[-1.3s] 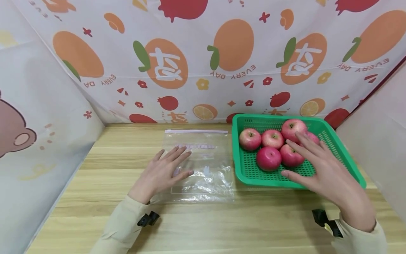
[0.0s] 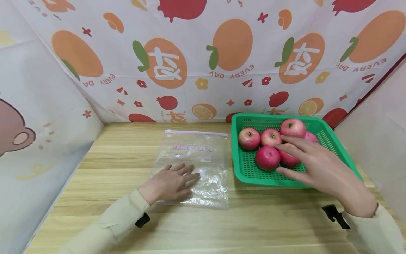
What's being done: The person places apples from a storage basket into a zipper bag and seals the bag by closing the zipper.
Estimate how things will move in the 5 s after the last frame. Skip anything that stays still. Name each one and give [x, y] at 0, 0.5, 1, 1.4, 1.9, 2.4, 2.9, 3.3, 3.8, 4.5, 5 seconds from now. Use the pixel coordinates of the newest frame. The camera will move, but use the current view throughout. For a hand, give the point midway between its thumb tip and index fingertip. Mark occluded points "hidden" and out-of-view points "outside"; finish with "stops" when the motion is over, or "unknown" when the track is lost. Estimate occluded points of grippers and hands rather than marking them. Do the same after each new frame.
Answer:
clear zipper bag: [192, 167] [188, 170] [180, 173] [177, 174] [172, 171] [170, 170] [165, 168] [164, 168] [158, 169] [154, 161] [154, 160]
left hand: [184, 184] [180, 193] [178, 190] [182, 192] [173, 196] [185, 191] [184, 194] [194, 193] [192, 195] [169, 183] [166, 172]
right hand: [268, 162] [263, 164] [261, 168] [260, 168] [259, 170] [258, 170] [257, 170] [258, 172] [249, 177] [237, 180] [236, 180]

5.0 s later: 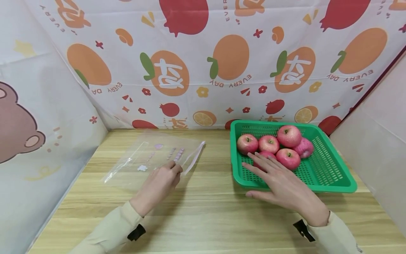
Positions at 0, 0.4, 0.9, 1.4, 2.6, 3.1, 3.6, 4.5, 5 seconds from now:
clear zipper bag: [157, 162] [161, 161] [165, 164] [165, 165] [166, 165] [166, 165] [164, 166] [173, 167] [175, 166]
left hand: [168, 174] [168, 167] [171, 167] [171, 167] [169, 164] [170, 164] [163, 162] [153, 159] [153, 155]
right hand: [234, 181] [230, 179] [224, 179] [220, 174] [208, 164] [193, 164] [190, 167] [197, 175] [201, 175]

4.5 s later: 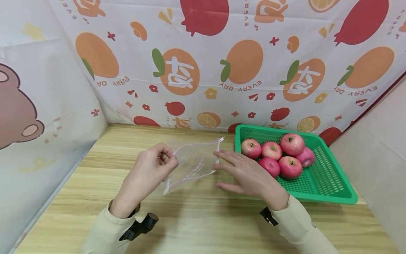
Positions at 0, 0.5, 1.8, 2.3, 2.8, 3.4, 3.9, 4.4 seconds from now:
clear zipper bag: [182, 169] [185, 168] [186, 166] [188, 171] [190, 170] [195, 165] stops
left hand: [163, 160] [163, 156] [154, 146] [154, 154] [165, 152] [174, 149] stops
right hand: [205, 178] [209, 178] [218, 171] [223, 171] [222, 167] [221, 168] [244, 158] [254, 148]

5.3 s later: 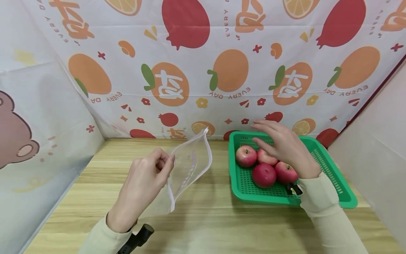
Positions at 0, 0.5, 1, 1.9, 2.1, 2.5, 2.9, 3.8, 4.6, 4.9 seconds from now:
red-yellow apple: [246, 156] [246, 156] [246, 156] [246, 156] [246, 156] [243, 156] [243, 156] [243, 157] [248, 146] [253, 144]
right hand: [242, 135] [241, 133] [236, 138] [232, 149] [231, 150] [229, 154] [228, 157] [230, 159] [236, 147] [241, 145]

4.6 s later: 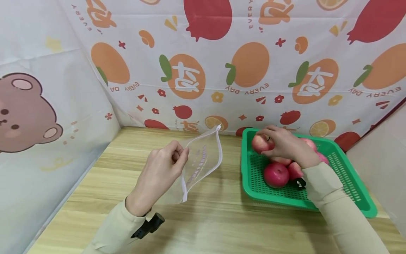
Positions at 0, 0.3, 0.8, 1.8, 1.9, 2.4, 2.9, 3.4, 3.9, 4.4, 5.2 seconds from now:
red-yellow apple: [263, 144] [269, 142] [272, 141] [271, 139] [271, 139] [266, 139] [254, 140] [245, 142] [238, 143] [227, 147] [216, 154]
right hand: [250, 144] [255, 142] [258, 143] [259, 142] [258, 142] [254, 143] [242, 146] [234, 149] [226, 152] [215, 155] [202, 161]

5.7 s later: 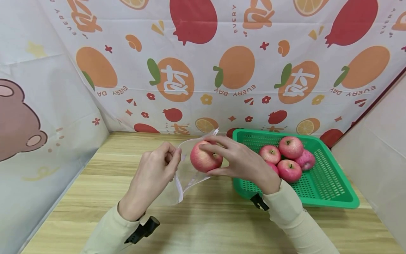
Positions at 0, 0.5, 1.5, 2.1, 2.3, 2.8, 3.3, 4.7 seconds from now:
clear zipper bag: [186, 169] [186, 170] [183, 180] stops
red-yellow apple: [206, 157] [206, 159] [168, 187] stops
right hand: [193, 164] [193, 166] [201, 155] [223, 143] [228, 141] [239, 136] [251, 133] [272, 137]

